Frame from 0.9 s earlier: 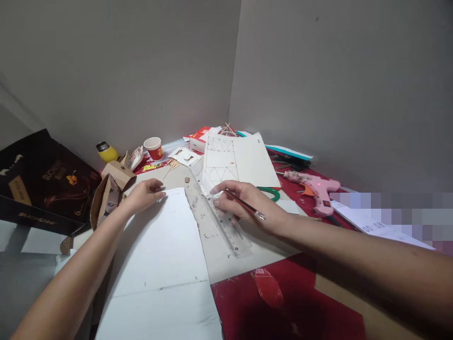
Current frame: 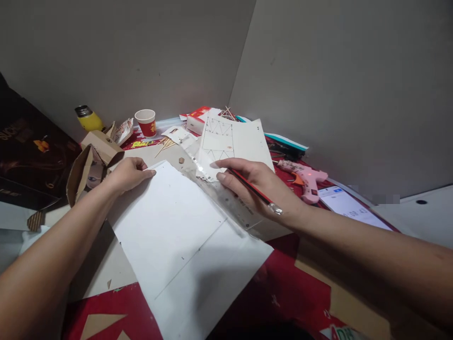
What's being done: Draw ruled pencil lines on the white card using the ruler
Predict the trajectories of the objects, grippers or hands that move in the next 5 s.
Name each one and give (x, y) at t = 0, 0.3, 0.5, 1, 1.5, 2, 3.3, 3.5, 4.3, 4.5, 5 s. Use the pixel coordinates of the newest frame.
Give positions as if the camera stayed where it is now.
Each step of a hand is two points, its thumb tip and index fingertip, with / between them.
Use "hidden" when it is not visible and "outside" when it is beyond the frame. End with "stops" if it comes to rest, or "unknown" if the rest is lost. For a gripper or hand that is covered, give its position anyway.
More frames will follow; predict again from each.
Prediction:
white card: (185, 247) (202, 248) (217, 248) (221, 244) stops
clear plastic ruler: (221, 196) (215, 176) (207, 181) (180, 195) (197, 194) (201, 196) (196, 187) (198, 198) (187, 177) (173, 165) (166, 164)
red pencil: (253, 190) (253, 177) (245, 187) (224, 203) (275, 196) (275, 267) (277, 272) (275, 276) (288, 245) (295, 224) (304, 221)
right hand: (217, 175)/(210, 172) (221, 166)/(208, 162) (215, 172)/(203, 169) (201, 193)/(188, 191) (247, 182)/(236, 175) (249, 250)/(231, 227) (248, 249)/(229, 229) (249, 248)/(229, 229) (262, 226)/(243, 210) (269, 210)/(254, 195) (275, 198)/(261, 185)

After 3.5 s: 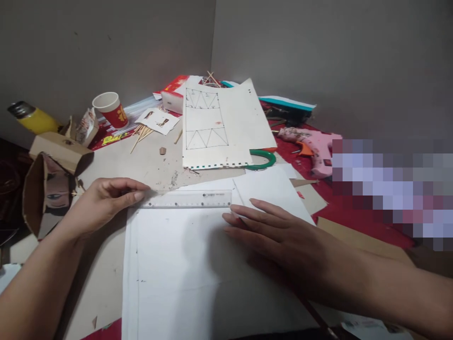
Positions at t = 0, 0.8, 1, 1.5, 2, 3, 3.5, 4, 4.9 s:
clear plastic ruler: (184, 199) (167, 176) (147, 163) (139, 165) (137, 159) (141, 167) (139, 154) (159, 181) (194, 192)
red pencil: (290, 288) (306, 253) (312, 222) (324, 216) (327, 219) (287, 130) (277, 106) (292, 115) (279, 226)
notebook sheet with truss sketch: (225, 127) (225, 127) (225, 127) (225, 127) (225, 127) (216, 128) (210, 123) stops
left hand: (149, 195)/(148, 190) (136, 180)/(132, 175) (122, 177)/(117, 170) (115, 178)/(116, 171) (113, 177)/(110, 165) (123, 182)/(120, 174) (119, 178)/(115, 170) (129, 187)/(130, 177) (152, 238)/(168, 203)
right hand: (254, 251)/(227, 232) (266, 226)/(240, 211) (274, 205)/(252, 188) (280, 188)/(259, 173) (285, 189)/(266, 175) (262, 107)/(264, 103) (252, 106)/(252, 103) (270, 105)/(265, 97) (251, 208)/(226, 198)

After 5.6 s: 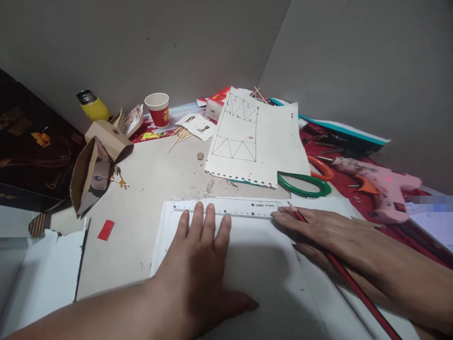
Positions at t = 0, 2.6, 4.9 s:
clear plastic ruler: (232, 208) (215, 224) hidden
red pencil: (343, 272) (386, 338) (337, 253)
left hand: (259, 305)/(228, 218) (223, 279)/(214, 226) unknown
right hand: (309, 241)/(277, 221) (365, 291)/(318, 252) (354, 293)/(308, 258)

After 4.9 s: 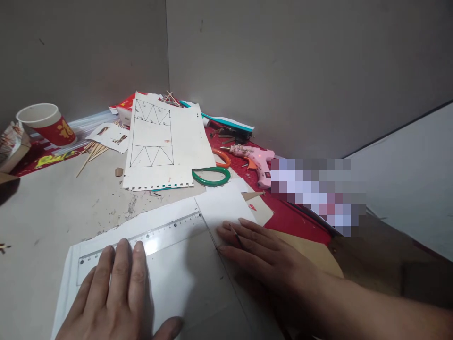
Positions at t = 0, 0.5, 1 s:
clear plastic ruler: hidden (143, 246) (158, 242)

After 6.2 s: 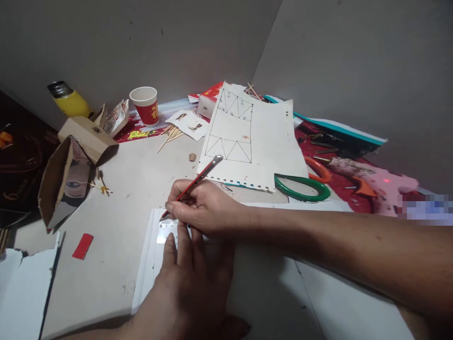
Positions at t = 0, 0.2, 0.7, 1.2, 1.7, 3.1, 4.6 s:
red pencil: (191, 188) (190, 187) (185, 185) (191, 181) (193, 177) (200, 176) (235, 178)
left hand: (233, 317)/(231, 232) (238, 319)/(231, 232) (232, 312)/(229, 233) (216, 310)/(231, 232) (218, 300)/(232, 237) (217, 296)/(226, 238) (218, 299)/(226, 241)
right hand: (171, 211)/(175, 213) (171, 212)/(176, 214) (171, 210)/(176, 213) (178, 210)/(184, 212) (187, 209)/(193, 210) (199, 210)/(211, 208) (224, 208)/(241, 212)

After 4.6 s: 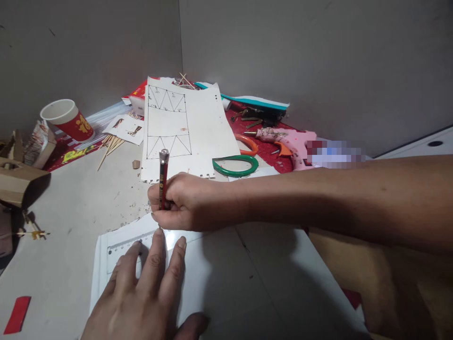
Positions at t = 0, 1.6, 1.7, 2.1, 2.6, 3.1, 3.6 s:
white card: (219, 279) (219, 279) (219, 279) (219, 279) (219, 279) (212, 297) (173, 307)
clear plastic ruler: (168, 245) hidden hidden hidden (170, 235) (169, 271) outside
red pencil: (163, 185) (237, 161) (239, 161) (260, 158) (315, 156) (227, 203) (269, 153)
right hand: (162, 218)/(171, 219) (221, 197)/(229, 201) (222, 196)/(230, 201) (238, 194)/(242, 198) (247, 171)/(235, 176) (224, 215)/(206, 198) (225, 196)/(228, 186)

